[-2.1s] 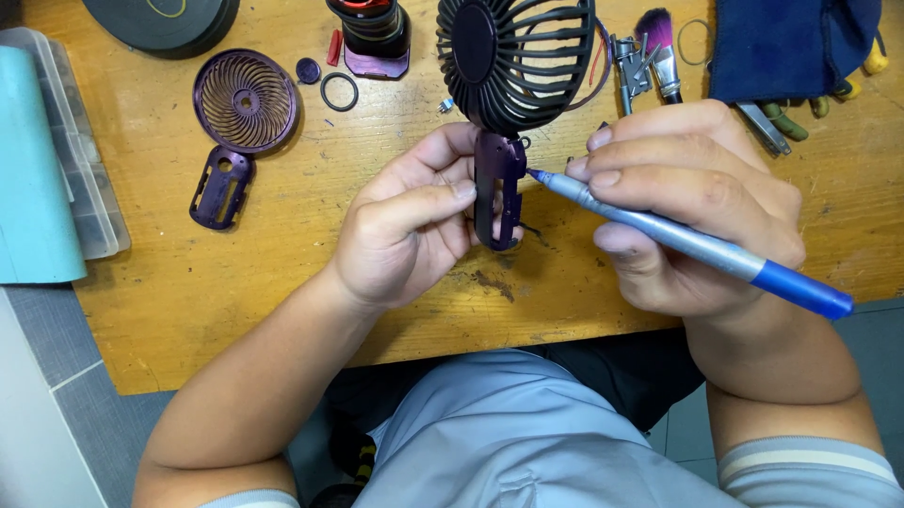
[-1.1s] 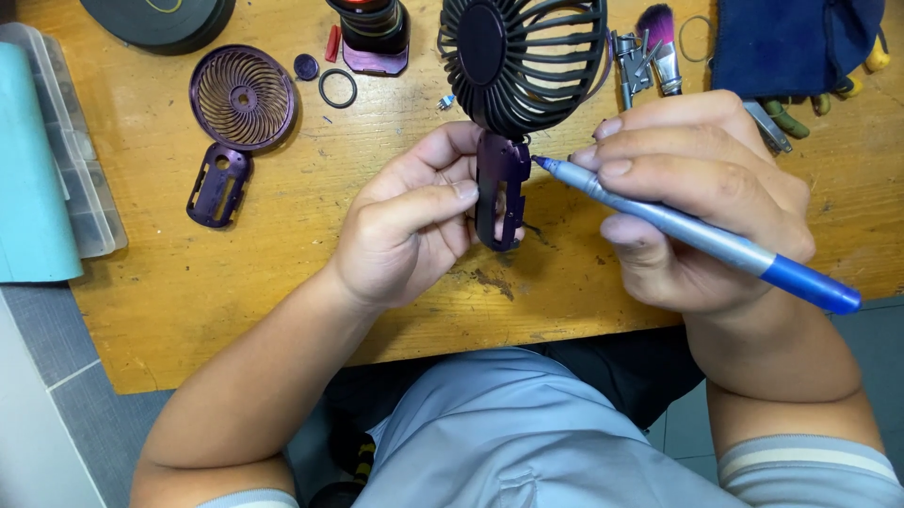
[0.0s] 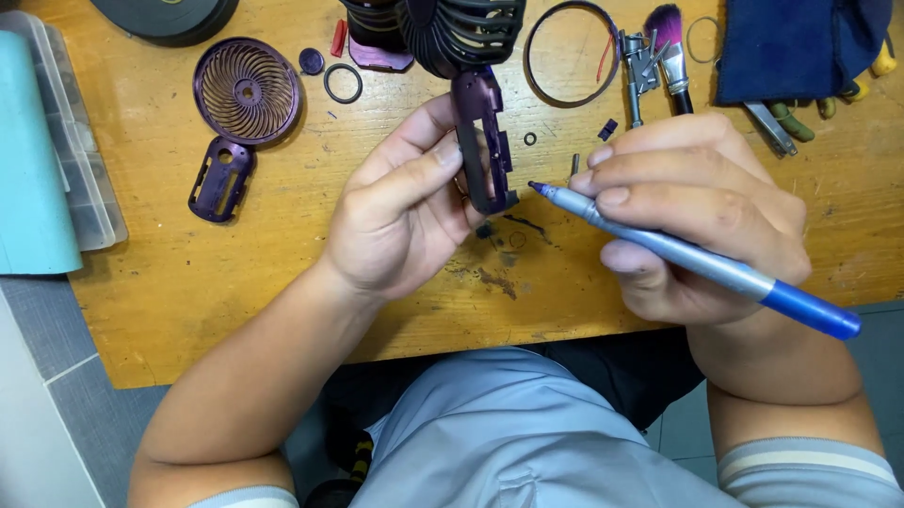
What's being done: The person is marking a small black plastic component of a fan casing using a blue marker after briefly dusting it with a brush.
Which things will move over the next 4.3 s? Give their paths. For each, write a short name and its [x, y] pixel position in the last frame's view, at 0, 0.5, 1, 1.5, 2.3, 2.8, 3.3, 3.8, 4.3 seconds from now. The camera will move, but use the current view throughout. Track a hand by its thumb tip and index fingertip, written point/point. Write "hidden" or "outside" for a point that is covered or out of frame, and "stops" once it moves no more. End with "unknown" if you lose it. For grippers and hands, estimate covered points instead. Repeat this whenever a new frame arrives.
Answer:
blue and silver marker: [696, 258] [681, 271] [681, 268] [674, 265] [673, 271] [670, 272] [677, 271] [681, 265] [685, 263]
right hand: [614, 251]/[606, 198] [598, 270]/[583, 218] [597, 270]/[579, 216] [591, 261]/[578, 216] [589, 277]/[571, 226] [588, 278]/[571, 228] [592, 276]/[575, 226] [599, 271]/[582, 218] [598, 263]/[583, 216]

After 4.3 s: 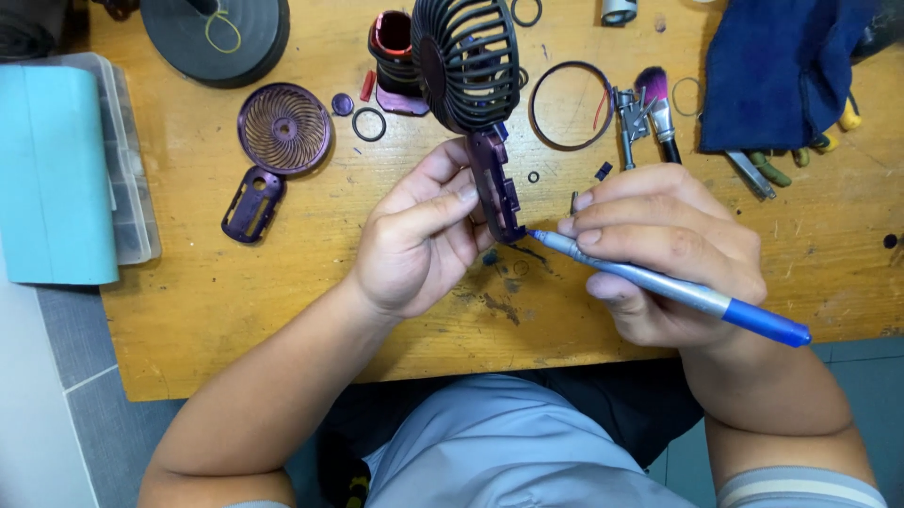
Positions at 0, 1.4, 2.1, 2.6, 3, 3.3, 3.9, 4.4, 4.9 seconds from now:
blue and silver marker: [668, 285] [669, 288] [663, 294] [659, 297] [650, 300] [658, 298] [661, 297] [661, 292] [655, 295]
right hand: [594, 284]/[580, 244] [597, 286]/[584, 246] [591, 297]/[575, 250] [590, 300]/[576, 251] [580, 302]/[568, 257] [587, 297]/[574, 252] [592, 297]/[581, 250] [595, 285]/[588, 241] [588, 295]/[577, 251]

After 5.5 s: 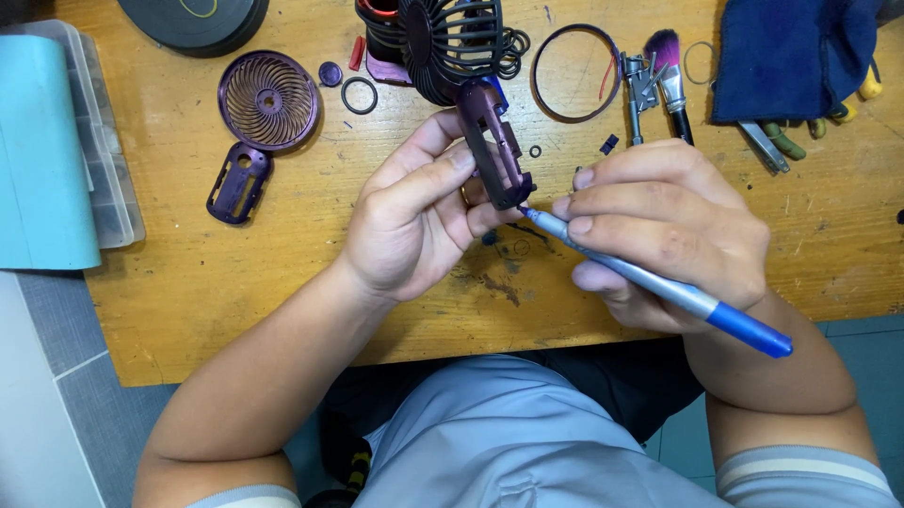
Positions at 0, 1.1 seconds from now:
blue and silver marker: [655, 279] [681, 280]
right hand: [584, 279]/[570, 231] [613, 279]/[602, 226]

